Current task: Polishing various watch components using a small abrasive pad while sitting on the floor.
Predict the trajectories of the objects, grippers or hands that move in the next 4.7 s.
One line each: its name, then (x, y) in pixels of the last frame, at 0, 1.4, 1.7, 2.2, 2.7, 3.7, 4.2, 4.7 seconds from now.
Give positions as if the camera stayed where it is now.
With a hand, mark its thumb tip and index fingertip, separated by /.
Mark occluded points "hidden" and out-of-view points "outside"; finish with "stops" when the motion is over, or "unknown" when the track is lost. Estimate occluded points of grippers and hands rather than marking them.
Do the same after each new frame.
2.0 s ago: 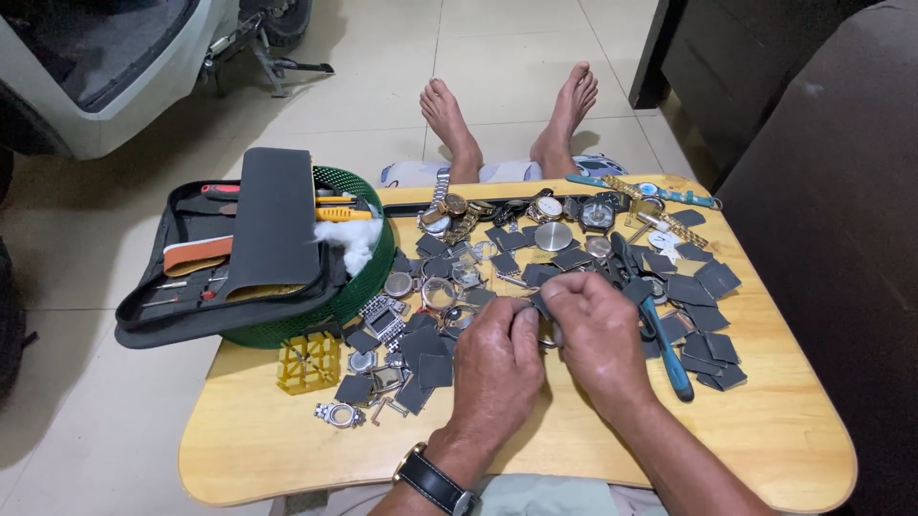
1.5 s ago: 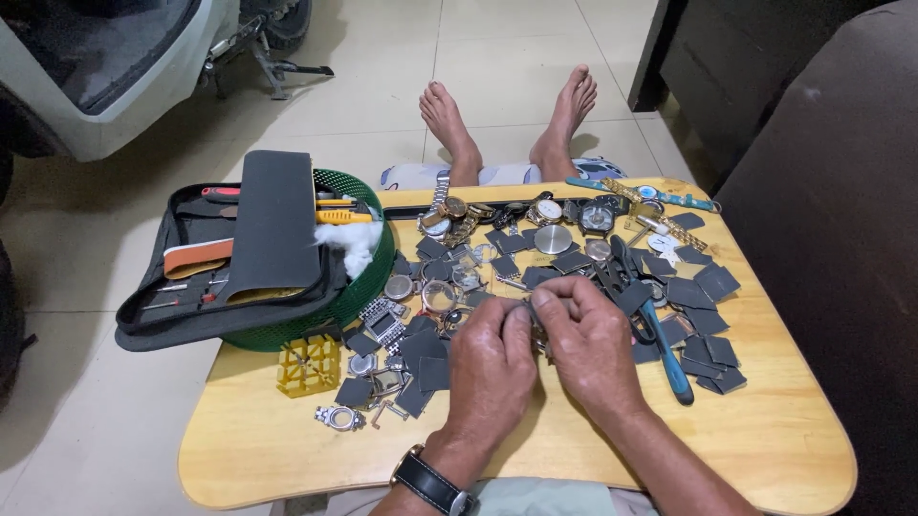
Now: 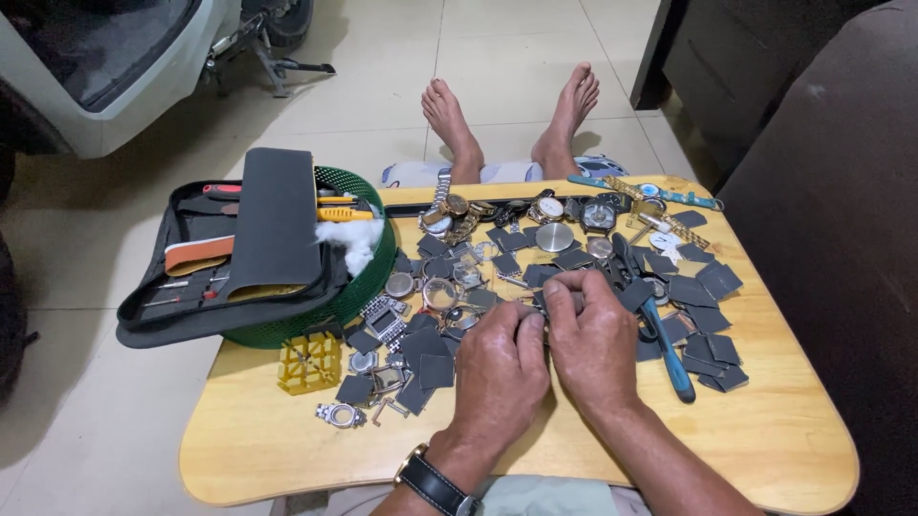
right hand: (552, 290)/(554, 288) (543, 300)/(539, 287) (552, 294)/(550, 277) (553, 294)/(551, 280) (552, 295)/(550, 283) (559, 288)/(566, 272) (554, 285)/(555, 278) (552, 285)/(555, 279)

